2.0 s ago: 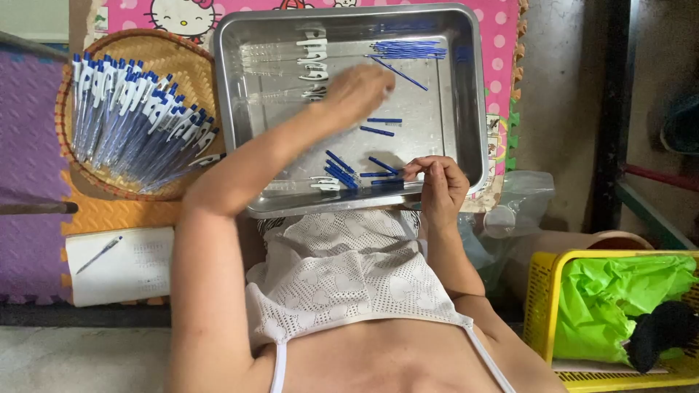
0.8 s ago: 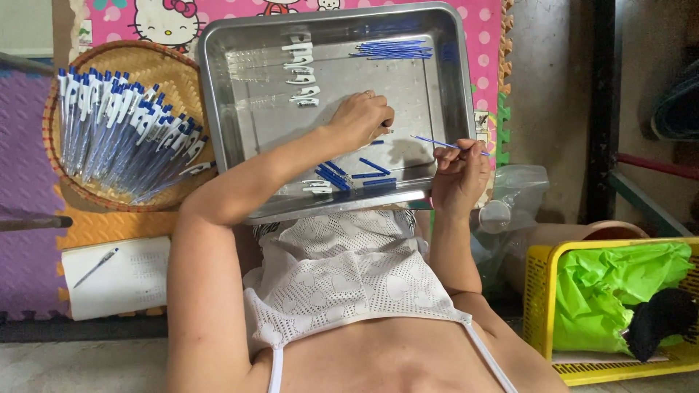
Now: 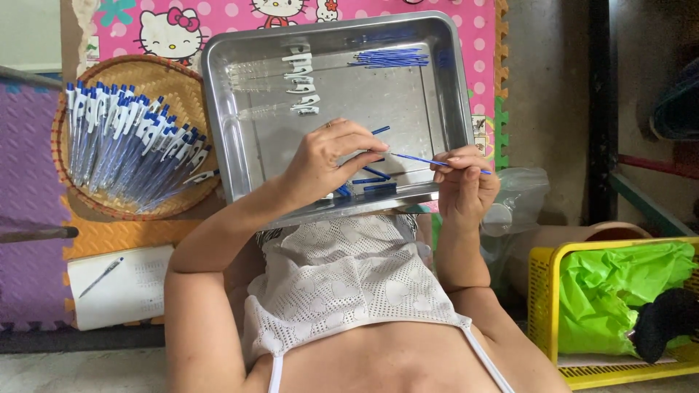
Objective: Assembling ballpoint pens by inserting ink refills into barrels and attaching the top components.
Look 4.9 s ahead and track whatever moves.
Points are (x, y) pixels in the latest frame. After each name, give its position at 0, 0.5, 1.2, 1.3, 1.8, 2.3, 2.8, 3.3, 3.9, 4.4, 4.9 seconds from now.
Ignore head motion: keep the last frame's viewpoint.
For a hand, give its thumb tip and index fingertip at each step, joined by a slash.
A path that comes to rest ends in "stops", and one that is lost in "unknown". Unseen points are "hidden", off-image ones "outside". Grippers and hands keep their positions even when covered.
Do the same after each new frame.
thin blue ink refill: (439, 163) (425, 167) (418, 163) (422, 157) (413, 141) (406, 153) hidden hidden hidden hidden hidden
clear pen barrel with white clip: (280, 111) (280, 111) (290, 116) (295, 113) (322, 137) (346, 187) (338, 184) (316, 178) (337, 172) (355, 208) (362, 207)
blue pen plunger: (379, 130) (379, 130) (379, 130) (379, 130) (379, 130) (379, 130) (379, 130) (367, 129) (371, 189) (402, 182) (387, 184)
left hand: (379, 153)/(385, 149) (379, 164)/(384, 163) (288, 117)/(284, 109) (293, 116)/(292, 109) (321, 141)/(325, 128) (339, 195)/(348, 181) (333, 192)/(343, 184) (314, 187)/(326, 177) (350, 188)/(352, 183) (353, 215)/(365, 202) (357, 218)/(370, 207)
right hand: (480, 166)/(454, 160) (445, 166)/(423, 163) (444, 154)/(435, 151) (443, 152)/(433, 151) (440, 146)/(428, 140) (403, 161)/(412, 126) (344, 195)/(329, 157) (381, 136)/(371, 122) (372, 199)/(371, 187) (414, 180)/(413, 171) (378, 191)/(375, 184)

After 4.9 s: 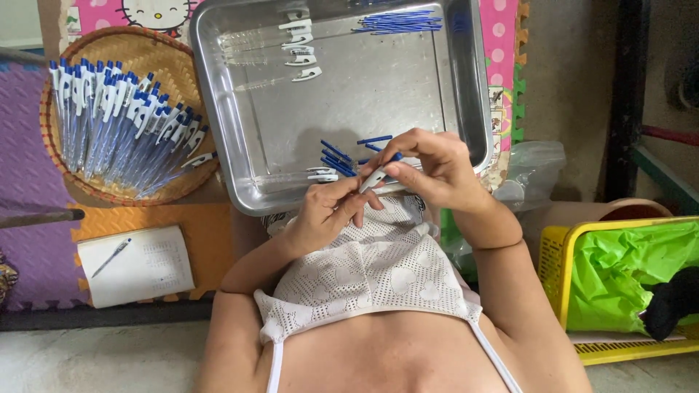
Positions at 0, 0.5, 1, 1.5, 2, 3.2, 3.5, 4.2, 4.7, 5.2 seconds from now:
clear pen barrel with white clip: (368, 183) (371, 171) (378, 167) (382, 152) (385, 163) (49, 103) (43, 95) hidden hidden hidden
blue pen plunger: (394, 159) (385, 145) (393, 148) (400, 127) (413, 143) hidden hidden hidden hidden hidden
clear pen barrel with white clip: (300, 171) (300, 171) (300, 171) (300, 171) (300, 171) (300, 171) (300, 171) (304, 135) (296, 140) (280, 149)
left hand: (363, 195)/(377, 183) (367, 201)/(388, 176) (375, 188)/(382, 159) (370, 182)/(376, 176) (368, 183)/(377, 168) (82, 124)/(67, 108) (84, 115)/(62, 101) (316, 138)/(314, 129) (356, 132)/(357, 124) (348, 99)/(346, 100)
right hand: (385, 166)/(382, 159) (399, 161)/(381, 126) (363, 181)/(385, 124) (374, 153)/(370, 123) (418, 132)/(382, 157) (383, 146)/(372, 112) (399, 140)/(388, 109) (455, 126)/(444, 118) (443, 125)/(434, 118) (428, 11)/outside

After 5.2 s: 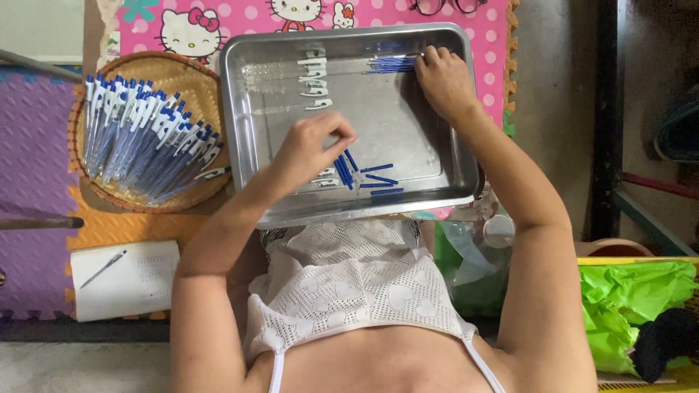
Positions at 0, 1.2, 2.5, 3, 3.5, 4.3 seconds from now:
thin blue ink refill: (406, 68) (416, 194) (428, 176) (413, 172) (400, 180) hidden
clear pen barrel with white clip: (317, 172) (317, 172) (296, 175) (305, 178) (318, 188) (326, 179)
left hand: (352, 138)/(350, 139) (352, 204)/(344, 196) (297, 184)/(296, 172) (309, 183)/(308, 175) (317, 190)/(321, 183) (324, 185)/(342, 182)
right hand: (424, 69)/(425, 60) (454, 193)/(446, 187) (454, 169)/(442, 163) (436, 176)/(426, 167) (412, 179)/(406, 174) (399, 166)/(397, 139)

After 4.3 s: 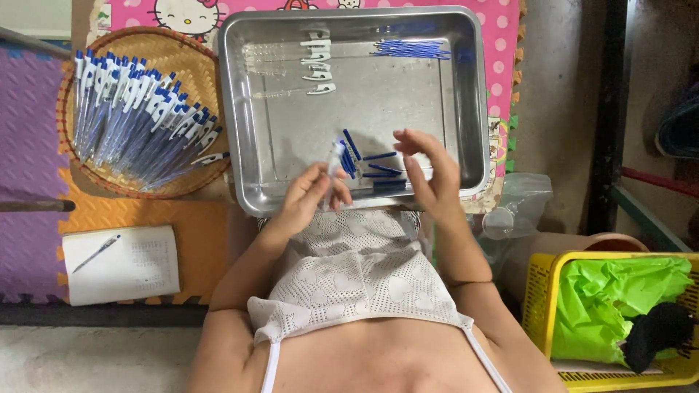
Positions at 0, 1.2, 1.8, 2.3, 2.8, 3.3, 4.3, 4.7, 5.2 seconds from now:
thin blue ink refill: hidden (376, 140) (381, 138) (362, 133) (370, 129) (433, 119) (469, 158) (448, 153) (414, 141)
clear pen barrel with white clip: (332, 169) (362, 160) (361, 144) (333, 141) (321, 136) (301, 123) (312, 136) (337, 146) (374, 161)
left hand: (327, 175)/(346, 172) (349, 170)/(394, 164) (279, 147)/(362, 131) (314, 146)/(333, 130) (305, 142)/(322, 135) (264, 118)/(286, 110) (256, 130)/(280, 121) (280, 140)/(305, 132) (356, 184)/(363, 167)
right hand: (405, 157)/(404, 129) (395, 159)/(390, 149) (434, 131)/(415, 111) (414, 116)/(396, 112) (410, 116)/(398, 114) (434, 118)/(434, 108) (495, 162)/(475, 152) (462, 153)/(446, 148) (460, 124)/(476, 79)

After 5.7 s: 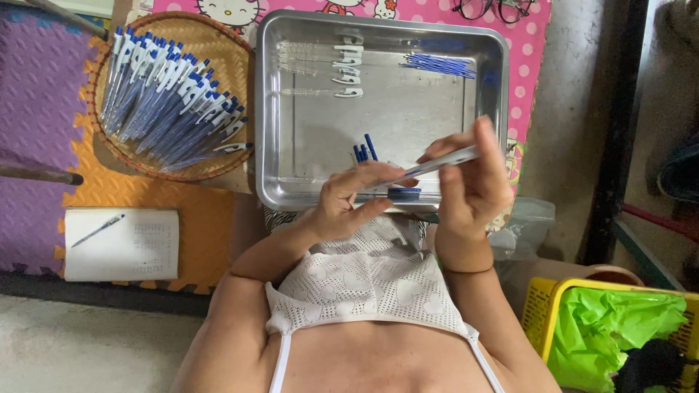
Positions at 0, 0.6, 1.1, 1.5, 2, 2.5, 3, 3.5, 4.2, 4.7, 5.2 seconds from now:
clear pen barrel with white clip: (421, 169) (307, 119) (263, 148) (301, 150) (340, 153) (371, 155) (395, 184) (399, 186) (409, 187) (413, 178) (414, 171)
blue pen plunger: (370, 146) (370, 146) (392, 140) (403, 171) (416, 174) (480, 149) (479, 158) (469, 166) (446, 167) (450, 155) (446, 155)
left hand: (389, 197)/(398, 179) (330, 145)/(331, 123) (309, 175)/(324, 169) (254, 229)/(259, 243) (294, 213)/(292, 231) (357, 172)/(382, 160) (382, 198)/(395, 181) (383, 204)/(399, 192) (393, 208)/(412, 199) (395, 205)/(412, 194) (392, 191)/(400, 181)
right hand: (449, 168)/(488, 117) (382, 164)/(387, 156) (398, 161)/(393, 134) (404, 187)/(403, 166) (411, 188)/(413, 167) (477, 156)/(500, 118) (479, 152)/(491, 126) (465, 159)/(469, 141) (439, 166)/(419, 156) (439, 177)/(438, 132) (393, 172)/(384, 147)

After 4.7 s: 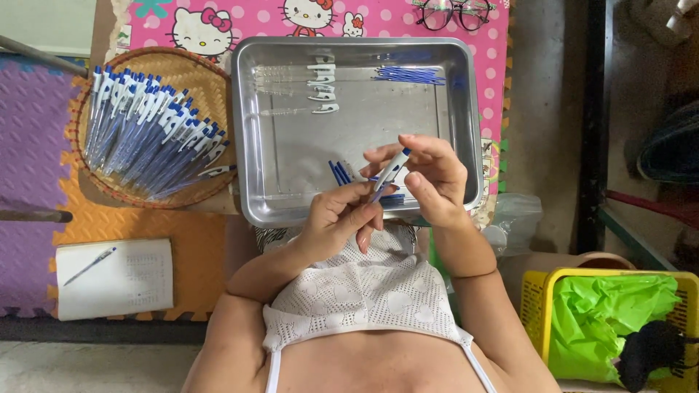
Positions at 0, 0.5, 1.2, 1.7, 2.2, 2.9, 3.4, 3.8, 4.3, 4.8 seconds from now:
clear pen barrel with white clip: (386, 179) (389, 173) (388, 180) (384, 178) (271, 157) (125, 130) hidden hidden hidden hidden
blue pen plunger: (406, 152) (408, 152) (407, 161) (406, 166) hidden hidden hidden hidden hidden hidden
assembled blue and white pen: (200, 176) (200, 176) (200, 176) (200, 176) (200, 176) (200, 176) (189, 158) (192, 148) stops
left hand: (372, 206)/(388, 194) (371, 194)/(378, 184) (371, 193)/(381, 180) (369, 196)/(376, 193) (224, 132)/(223, 128) (146, 131)/(137, 115) (199, 162)/(190, 154) (199, 155)/(192, 146) (353, 153)/(351, 154) (352, 153)/(347, 154)
right hand: (409, 176)/(403, 133) (366, 176)/(355, 152) (409, 160)/(383, 187) (368, 182)/(370, 168) (424, 157)/(433, 124) (420, 156)/(428, 128) (418, 156)/(420, 132) (417, 158)/(421, 134) (417, 158)/(419, 136) (420, 108)/(415, 90)

